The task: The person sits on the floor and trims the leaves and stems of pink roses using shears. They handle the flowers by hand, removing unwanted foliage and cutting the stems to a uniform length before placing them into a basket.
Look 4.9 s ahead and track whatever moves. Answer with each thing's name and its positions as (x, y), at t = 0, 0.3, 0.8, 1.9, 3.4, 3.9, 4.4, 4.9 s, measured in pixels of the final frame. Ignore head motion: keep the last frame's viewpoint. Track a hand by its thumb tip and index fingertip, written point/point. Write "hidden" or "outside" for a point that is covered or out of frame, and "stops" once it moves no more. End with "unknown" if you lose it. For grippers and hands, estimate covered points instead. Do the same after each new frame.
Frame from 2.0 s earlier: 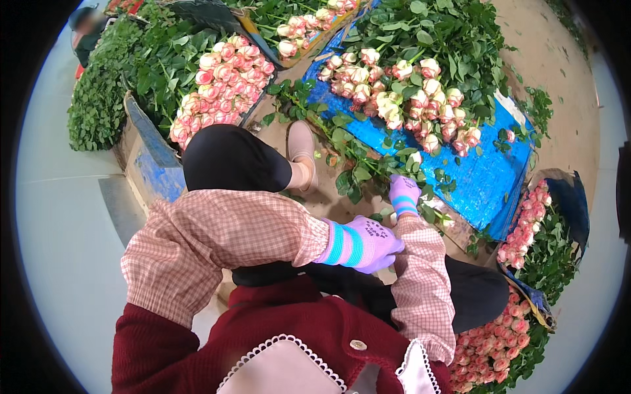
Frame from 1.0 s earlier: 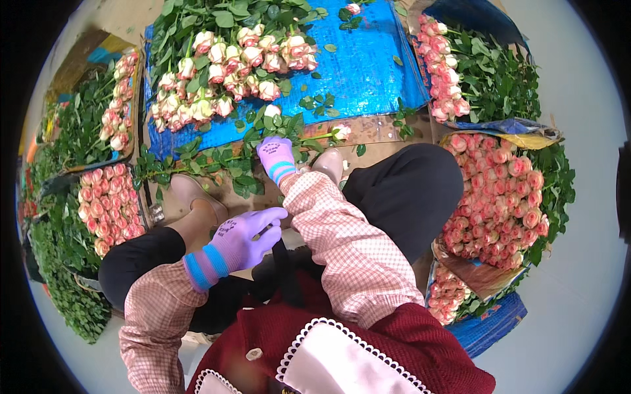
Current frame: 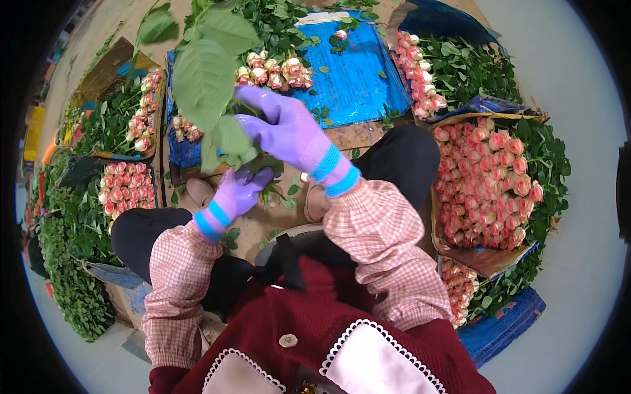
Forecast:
pink and cream rose with leafy stem: (225, 113) (332, 106) (585, 281) hidden hidden hidden hidden hidden
pink and cream rose with leafy stem: hidden hidden hidden hidden (211, 80) (271, 113) (253, 160) (255, 162)
left hand: (259, 182)/(271, 173) (323, 162)/(326, 134) (201, 96)/(207, 92) (202, 89)/(200, 70) (229, 113)/(240, 113) (242, 175)/(248, 161) (93, 137)/(98, 126) (100, 133)/(107, 121)
right hand: (238, 126)/(232, 92) (318, 132)/(314, 116) (587, 276)/(587, 270) (521, 146)/(521, 122) (236, 94)/(232, 97) (289, 134)/(295, 129) (305, 154)/(305, 153) (294, 158)/(296, 159)

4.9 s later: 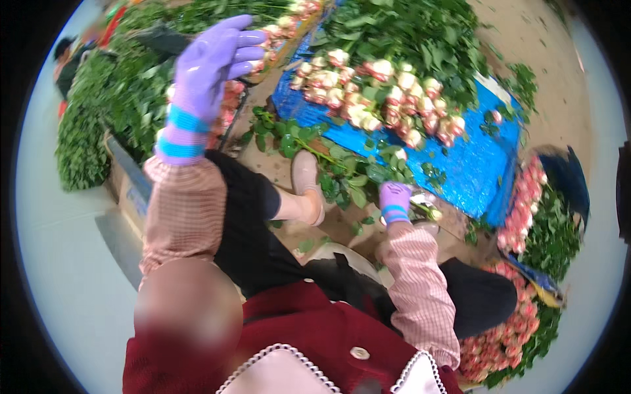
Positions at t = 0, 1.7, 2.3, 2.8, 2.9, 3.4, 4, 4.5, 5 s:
pink and cream rose with leafy stem: (350, 165) (438, 180) hidden outside outside hidden hidden hidden hidden
pink and cream rose with leafy stem: hidden hidden hidden hidden hidden hidden hidden (425, 25) (374, 41)
left hand: (230, 35)/(247, 22) (394, 238)/(408, 223) (431, 180)/(443, 156) (353, 46)/(360, 44) (356, 52)/(365, 48) (401, 54)/(400, 46) (384, 59)/(368, 45) (416, 48)/(432, 53) (368, 76)/(370, 75)
right hand: (388, 192)/(387, 192) (410, 258)/(427, 226) (553, 380)/(555, 373) outside (456, 387)/(455, 385) outside/(499, 393) (493, 212)/(496, 194) (490, 205)/(490, 192) (480, 203)/(479, 188)

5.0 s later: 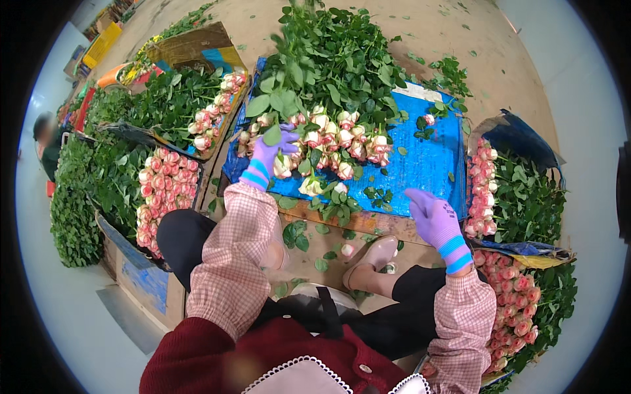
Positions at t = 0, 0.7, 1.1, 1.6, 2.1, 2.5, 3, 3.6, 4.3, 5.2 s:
pink and cream rose with leafy stem: (284, 98) (325, 121) (381, 72) (303, 204) (292, 207) (290, 208) (287, 208) (282, 198) (581, 229) hidden
left hand: (285, 131)/(290, 128) (345, 194)/(346, 188) (265, 110)/(278, 99) (163, 100)/(170, 93) (177, 98)/(184, 92) (184, 98)/(192, 91) (191, 97)/(201, 90) (191, 86)/(200, 67) (220, 106)/(230, 86) (264, 111)/(272, 103)
right hand: (414, 206)/(410, 193) (324, 160)/(327, 146) (370, 110)/(373, 111) (346, 224)/(341, 215) (335, 220)/(332, 216) (327, 224)/(325, 218) (324, 220)/(323, 220) (324, 225)/(323, 218) (567, 233)/(569, 230) (569, 286)/(578, 285)

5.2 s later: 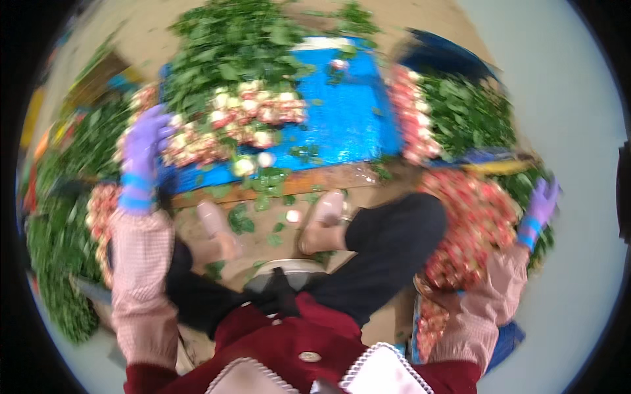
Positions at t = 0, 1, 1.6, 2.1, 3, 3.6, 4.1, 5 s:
large cream and pink rose with leafy stem: (229, 128) (171, 125) (189, 140) (217, 105) (252, 193) (262, 192) (264, 191) (131, 124)
left hand: (156, 118)/(164, 109) (172, 158)/(185, 147) (236, 206)/(253, 200) (275, 206)/(276, 195) (279, 238)/(282, 230) (271, 243)/(274, 235) (268, 241)/(270, 234) (189, 203)/(194, 210)
right hand: (541, 179)/(551, 176) (318, 120)/(313, 104) (253, 147)/(252, 138) (291, 145)/(285, 137) (313, 181)/(310, 178) (300, 187)/(300, 186) (299, 184)/(297, 182) (156, 143)/(157, 111)

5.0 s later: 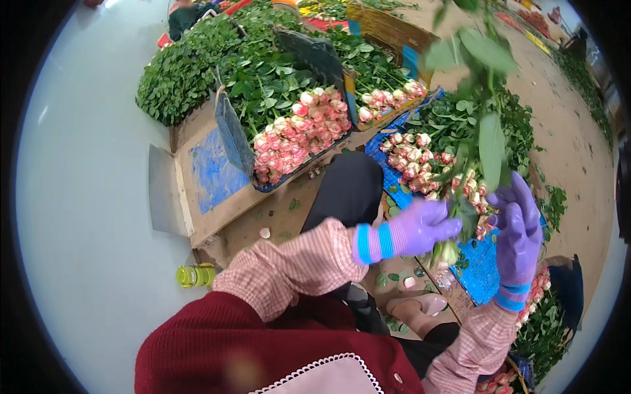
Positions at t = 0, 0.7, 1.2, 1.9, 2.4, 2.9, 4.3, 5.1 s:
large cream and pink rose with leafy stem: (478, 138) (250, 91) stops
pink and cream rose with leafy stem: hidden hidden hidden hidden hidden (459, 140) (414, 237) (396, 217)
left hand: (456, 227)/(446, 230) (269, 112)/(263, 117) (349, 79)/(351, 78) (440, 145)/(435, 126) (436, 143)/(433, 124) (461, 160)/(459, 162) (407, 285)/(406, 284) (410, 288)/(413, 285)
right hand: (517, 204)/(515, 177) (531, 305)/(530, 292) (518, 280)/(518, 269) (495, 289)/(499, 278) (487, 293)/(491, 284) (490, 292)/(492, 282) (442, 278)/(442, 266) (426, 252)/(426, 253)

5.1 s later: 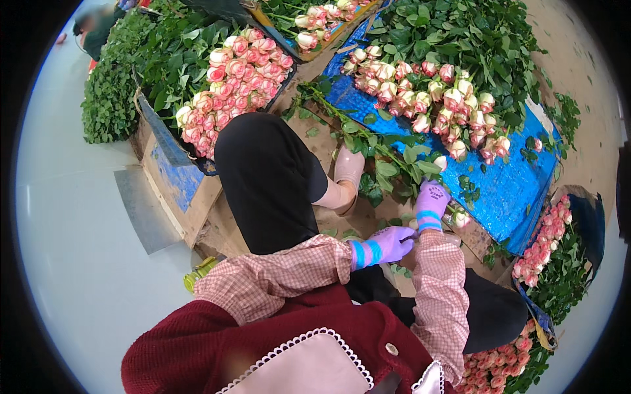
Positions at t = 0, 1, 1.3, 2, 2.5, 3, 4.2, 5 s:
pink and cream rose with leafy stem: (383, 150) (389, 162) (391, 163) (429, 143) hidden hidden hidden hidden
pink and cream rose with leafy stem: hidden hidden hidden hidden hidden hidden (520, 25) (497, 88)
left hand: (412, 243)/(415, 236) (402, 237)/(404, 233) (404, 238)/(407, 235) (408, 244)/(413, 237) (404, 247)/(410, 234) (445, 153)/(453, 142) (503, 31)/(506, 40) (463, 214)/(469, 200)
right hand: (427, 186)/(427, 187) (417, 188)/(415, 185) (417, 188)/(416, 184) (452, 188)/(453, 186) unknown

